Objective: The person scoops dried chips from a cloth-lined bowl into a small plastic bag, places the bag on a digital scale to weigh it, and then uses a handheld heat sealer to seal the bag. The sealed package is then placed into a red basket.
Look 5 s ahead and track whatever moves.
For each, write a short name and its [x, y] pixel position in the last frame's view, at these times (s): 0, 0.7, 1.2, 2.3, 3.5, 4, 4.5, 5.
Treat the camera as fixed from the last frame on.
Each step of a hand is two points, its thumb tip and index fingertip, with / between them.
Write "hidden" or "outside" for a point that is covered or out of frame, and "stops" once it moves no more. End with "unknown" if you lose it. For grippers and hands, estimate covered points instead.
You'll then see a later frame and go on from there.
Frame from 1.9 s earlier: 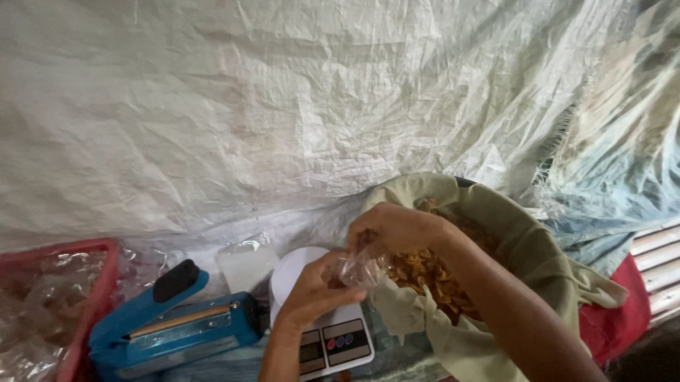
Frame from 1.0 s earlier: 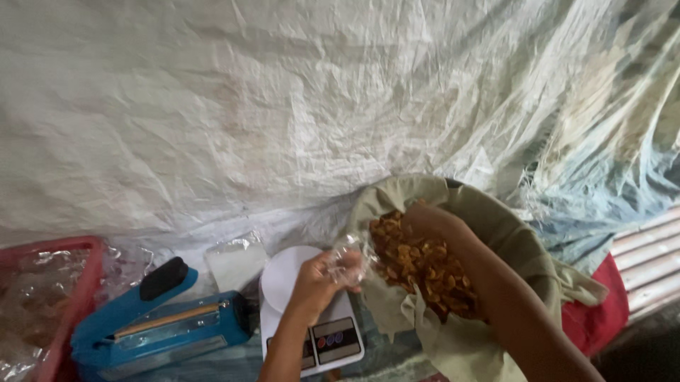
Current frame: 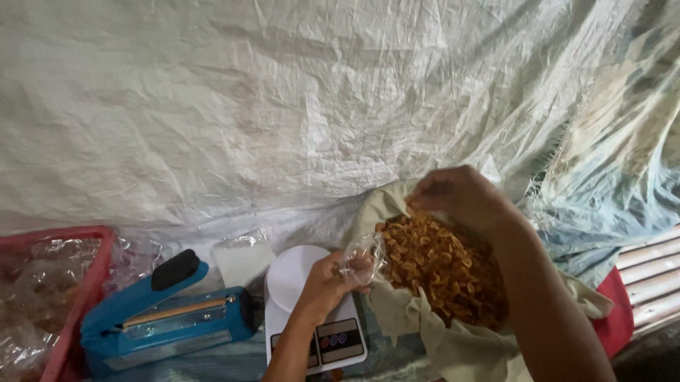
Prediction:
left hand: [366, 272]/[366, 257] [361, 274]/[363, 249] [355, 265]/[352, 241] [359, 265]/[359, 242] [367, 263]/[365, 240] [368, 262]/[365, 238] [366, 264]/[362, 239] [363, 260]/[364, 246]
right hand: [419, 208]/[416, 205] [370, 264]/[362, 254] [385, 259]/[379, 249] [405, 226]/[404, 224] [427, 257]/[417, 252] [422, 201]/[420, 196] [381, 243]/[376, 233] [403, 217]/[399, 210]

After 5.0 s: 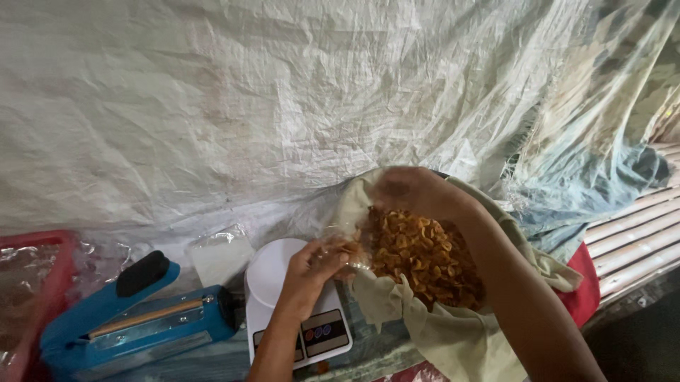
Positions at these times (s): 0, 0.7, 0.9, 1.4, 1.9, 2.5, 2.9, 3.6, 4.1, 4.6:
right hand: [383, 209]/[379, 202] [405, 247]/[400, 235] [400, 243]/[400, 237] [383, 199]/[380, 191] [364, 225]/[366, 224] [421, 294]/[380, 260] [415, 251]/[397, 228] [430, 245]/[429, 233] [419, 229]/[422, 231] [370, 220]/[370, 227]

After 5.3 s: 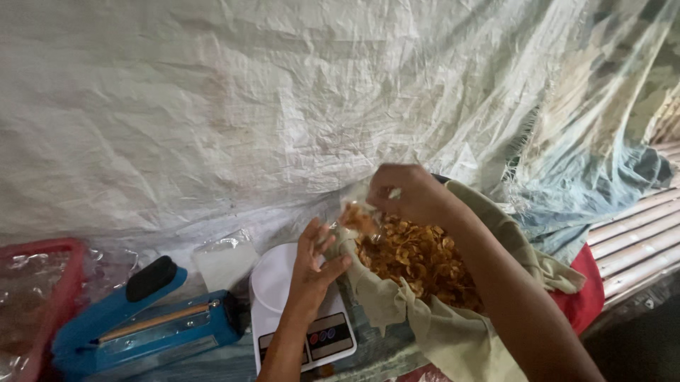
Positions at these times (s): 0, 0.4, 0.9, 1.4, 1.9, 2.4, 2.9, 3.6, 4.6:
small clear plastic bag: [359, 216] [361, 234] [352, 243] [357, 229] [344, 234] [347, 232] [345, 232] [346, 232] [366, 236]
left hand: [347, 257]/[318, 220] [352, 263]/[333, 227] [354, 264]/[334, 222] [367, 242]/[359, 234] [357, 244]/[349, 245] [357, 244]/[351, 235] [357, 242]/[342, 224] [359, 245]/[348, 231] [366, 253]/[357, 236]
right hand: [368, 199]/[372, 197] [368, 216]/[371, 210] [363, 226]/[362, 216] [400, 221]/[400, 205] [403, 207]/[396, 192] [404, 236]/[413, 236] [413, 226]/[410, 226] [403, 191]/[398, 198] [385, 221]/[382, 216]

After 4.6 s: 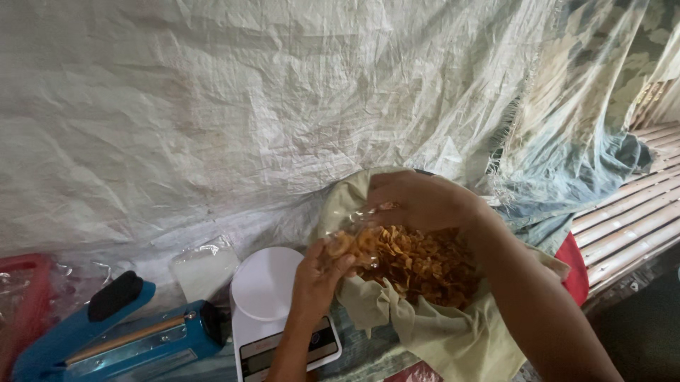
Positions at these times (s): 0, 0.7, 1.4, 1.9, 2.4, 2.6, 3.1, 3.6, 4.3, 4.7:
right hand: [369, 224]/[366, 218] [377, 224]/[376, 206] [403, 209]/[400, 207] [402, 236]/[389, 229] [401, 238]/[401, 231] [405, 216]/[406, 221] [366, 212]/[364, 211] [361, 225]/[358, 220] [393, 221]/[396, 218] [395, 208]/[398, 207]

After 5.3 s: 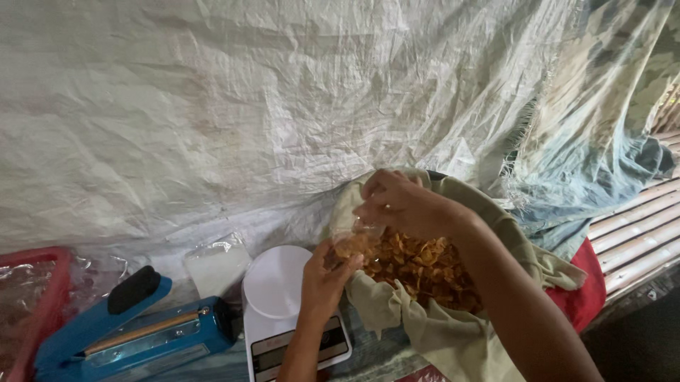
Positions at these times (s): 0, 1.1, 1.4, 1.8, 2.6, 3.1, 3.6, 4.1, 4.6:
right hand: [359, 215]/[355, 214] [420, 246]/[409, 237] [409, 233]/[408, 233] [415, 206]/[411, 201] [373, 227]/[369, 222] [386, 208]/[371, 196] [424, 216]/[430, 221] [407, 206]/[407, 208] [409, 204]/[412, 204]

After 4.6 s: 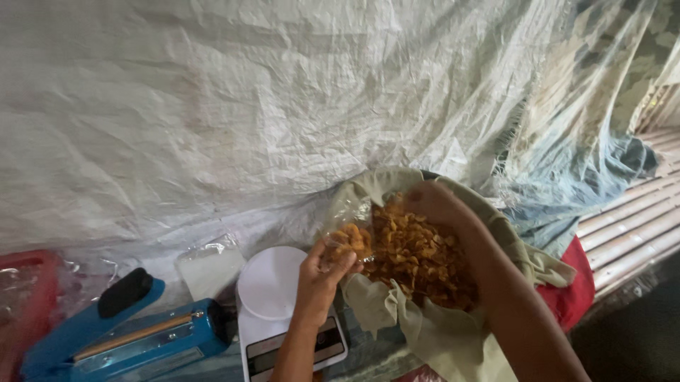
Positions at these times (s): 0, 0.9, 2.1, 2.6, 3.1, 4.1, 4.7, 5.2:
small clear plastic bag: [348, 235] [359, 251] [338, 234] [334, 233] [342, 230] [356, 243] stops
left hand: [352, 253]/[349, 237] [366, 266]/[347, 241] [341, 249]/[337, 240] [337, 249]/[334, 237] [344, 249]/[338, 231] [358, 259]/[349, 247] [359, 264]/[324, 225] [355, 256]/[348, 238]
right hand: [403, 206]/[406, 206] [366, 237]/[352, 237] [392, 222]/[384, 211] [397, 247]/[385, 227] [406, 259]/[406, 250] [384, 227]/[380, 228] [375, 222]/[372, 217] [415, 216]/[415, 218]

